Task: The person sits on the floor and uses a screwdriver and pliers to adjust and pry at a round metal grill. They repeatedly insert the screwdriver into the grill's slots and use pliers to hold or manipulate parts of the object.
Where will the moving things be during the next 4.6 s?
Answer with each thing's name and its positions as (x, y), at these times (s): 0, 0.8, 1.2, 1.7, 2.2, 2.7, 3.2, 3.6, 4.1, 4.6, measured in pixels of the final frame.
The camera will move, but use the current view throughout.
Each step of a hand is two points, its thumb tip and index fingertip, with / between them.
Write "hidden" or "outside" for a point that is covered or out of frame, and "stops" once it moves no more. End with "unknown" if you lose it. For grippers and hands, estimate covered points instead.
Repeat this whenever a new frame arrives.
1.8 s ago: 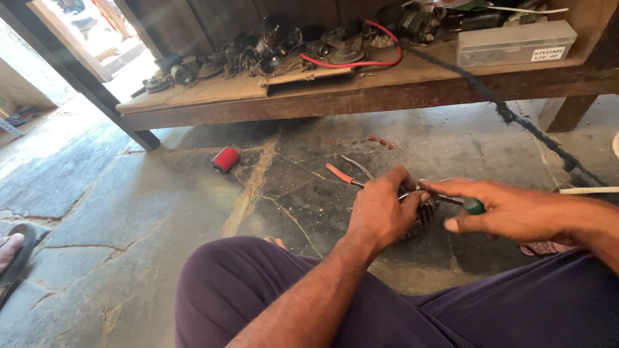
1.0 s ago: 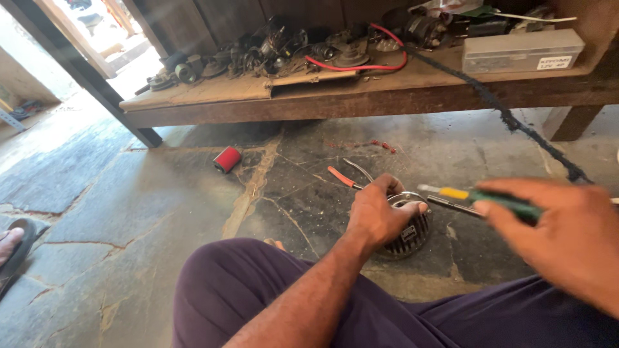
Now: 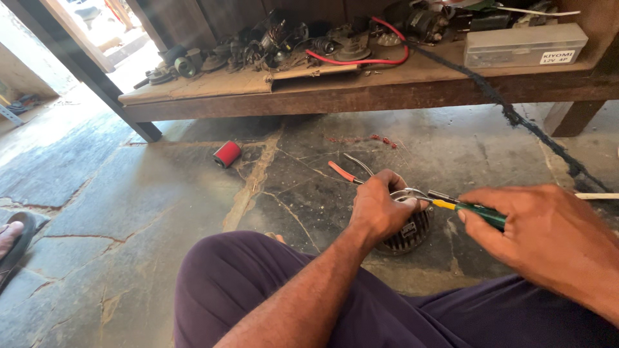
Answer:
round chrome horn with slotted grill: (408, 227) (383, 199) (383, 205) (382, 204) (383, 202) (389, 204) (380, 224) (377, 227) (375, 221) (377, 219)
green and yellow screwdriver: (458, 207) (528, 250) (527, 253) (539, 235) (482, 216) (459, 239) (499, 246) (527, 252) (561, 259) (553, 263)
left hand: (424, 204)/(401, 193) (383, 175)/(372, 177) (382, 175)/(372, 179) (383, 174)/(371, 179) (383, 172)/(372, 175) (397, 188)/(376, 179) (399, 207)/(366, 174) (394, 205)/(370, 182) (385, 199)/(367, 181) (389, 196)/(371, 181)
right hand: (468, 221)/(467, 208) (533, 276)/(555, 272) (535, 267)/(534, 252) (534, 250)/(542, 249) (483, 242)/(473, 243) (446, 255)/(465, 245) (494, 290)/(498, 288) (499, 327)/(505, 314) (546, 285)/(577, 269) (553, 294)/(583, 293)

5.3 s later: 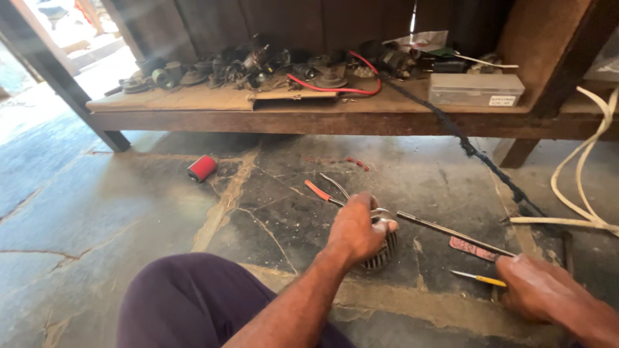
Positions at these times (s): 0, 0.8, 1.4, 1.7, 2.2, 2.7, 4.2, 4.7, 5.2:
round chrome horn with slotted grill: (382, 246) (385, 248) (385, 248) (385, 249) (387, 251) (384, 248) (393, 248) stops
green and yellow screwdriver: (493, 281) (451, 208) (428, 206) (423, 206) (424, 209) (433, 235) (427, 230) stops
left hand: (393, 224)/(374, 208) (406, 233)/(388, 213) (405, 236)/(387, 214) (405, 237)/(389, 213) (408, 241)/(391, 216) (399, 224)/(379, 213) (410, 227)/(389, 211) stops
right hand: (514, 291)/(518, 284) (420, 225)/(419, 220) (401, 223)/(404, 211) (398, 225)/(400, 208) (400, 225)/(404, 217) (447, 259)/(453, 245) (440, 241)/(453, 243) (440, 239)/(453, 247) (443, 246)/(458, 248)

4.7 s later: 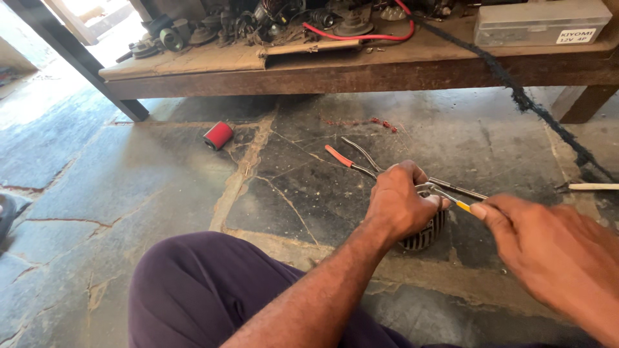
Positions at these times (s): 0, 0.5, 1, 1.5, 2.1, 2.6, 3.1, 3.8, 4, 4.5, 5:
round chrome horn with slotted grill: (426, 224) (425, 225) (425, 227) (425, 227) (426, 228) (427, 229) (425, 230) (423, 231) (422, 232) (414, 224) (389, 203)
green and yellow screwdriver: (466, 208) (466, 207) (480, 215) (482, 215) (470, 204) (476, 213) (466, 210) (472, 220) (462, 217) (469, 208) (545, 237)
left hand: (447, 204)/(420, 183) (448, 205)/(424, 184) (447, 205)/(423, 184) (449, 207)/(424, 184) (449, 206)/(426, 185) (450, 208)/(427, 187) (448, 208)/(425, 185) (442, 208)/(421, 190) (441, 206)/(423, 189) (429, 201)/(410, 188) (380, 172)/(372, 176)
right hand: (482, 215)/(498, 223) (487, 223)/(504, 225) (467, 230)/(509, 213) (453, 223)/(490, 185) (492, 223)/(527, 238) (487, 210)/(511, 230) (485, 226)/(497, 231) (464, 234)/(472, 208) (463, 229)/(467, 220) (468, 225)/(477, 227) (535, 255)/(532, 246)

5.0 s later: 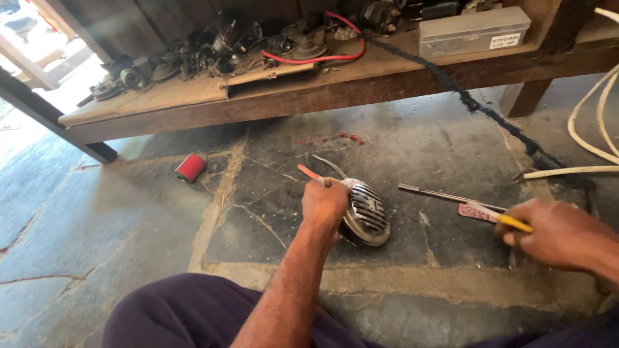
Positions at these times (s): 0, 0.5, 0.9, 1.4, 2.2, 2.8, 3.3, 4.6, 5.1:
round chrome horn with slotted grill: (364, 212) (355, 210) (351, 209) (354, 197) (354, 198) (354, 195) (354, 197) (358, 233) (393, 210)
green and yellow screwdriver: (514, 223) (460, 251) (448, 256) (450, 256) stops
left hand: (350, 183)/(345, 188) (348, 191)/(331, 187) (345, 216)/(329, 221) (328, 185)/(324, 185) (334, 202)/(329, 189) (334, 196)/(328, 188) (329, 202)/(329, 197) (370, 200)/(356, 200) (393, 219)/(386, 207)
right hand: (507, 242)/(504, 234) (452, 263)/(460, 253) (448, 267)/(458, 258) (406, 245)/(392, 214) (419, 253)/(410, 238) (423, 235)/(414, 232) (423, 237)/(413, 229) (417, 235)/(419, 223) (431, 212)/(430, 208)

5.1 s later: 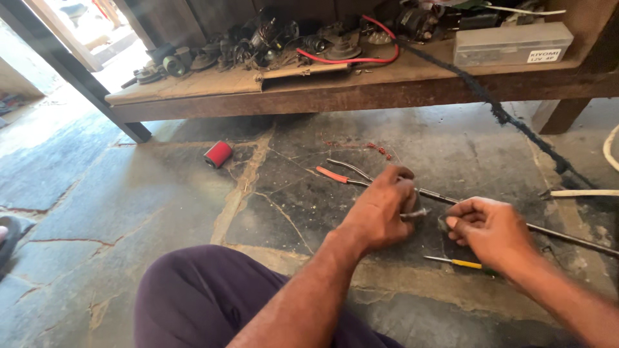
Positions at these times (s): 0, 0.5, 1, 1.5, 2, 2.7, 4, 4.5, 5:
round chrome horn with slotted grill: (410, 211) (409, 210) (415, 212) (420, 218) (418, 209) (423, 211) (378, 187) stops
green and yellow screwdriver: (466, 264) (466, 264) (466, 264) (466, 264) (466, 264) (466, 264) (466, 255) (414, 190) (405, 186)
left hand: (409, 220)/(403, 207) (408, 226)/(414, 194) (418, 227)/(418, 187) (425, 229)/(426, 202) (423, 221)/(424, 191) (429, 223)/(431, 189) (384, 178)/(372, 165) stops
right hand: (446, 219)/(446, 215) (445, 223)/(441, 216) (432, 212)/(433, 208) (430, 218)/(428, 213) (432, 210)/(428, 212) (424, 210)/(429, 219) (502, 276)/(501, 259) (421, 210)/(432, 193) (444, 223)/(419, 187)

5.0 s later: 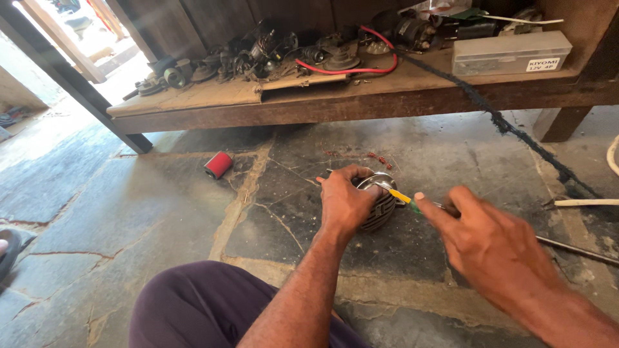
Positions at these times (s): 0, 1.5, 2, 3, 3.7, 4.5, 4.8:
round chrome horn with slotted grill: (377, 201) (390, 199) (391, 199) (433, 239) (421, 244) (434, 239) (433, 240)
green and yellow screwdriver: (406, 200) (410, 211) (410, 211) (443, 221) (431, 226) (448, 224) (446, 224)
pliers with one red handle: (324, 177) (324, 177) (324, 177) (324, 177) (369, 201) (344, 172) (395, 179)
left hand: (380, 189)/(371, 176) (394, 192)/(389, 179) (394, 194)/(388, 183) (431, 212)/(424, 215) (370, 190)/(343, 181) (324, 159)/(321, 132) (376, 162)/(383, 129)
right hand: (448, 237)/(421, 200) (414, 223)/(419, 225) (413, 222)/(422, 213) (396, 265)/(440, 191) (395, 276)/(421, 197) (401, 266)/(439, 193) (398, 267)/(439, 191)

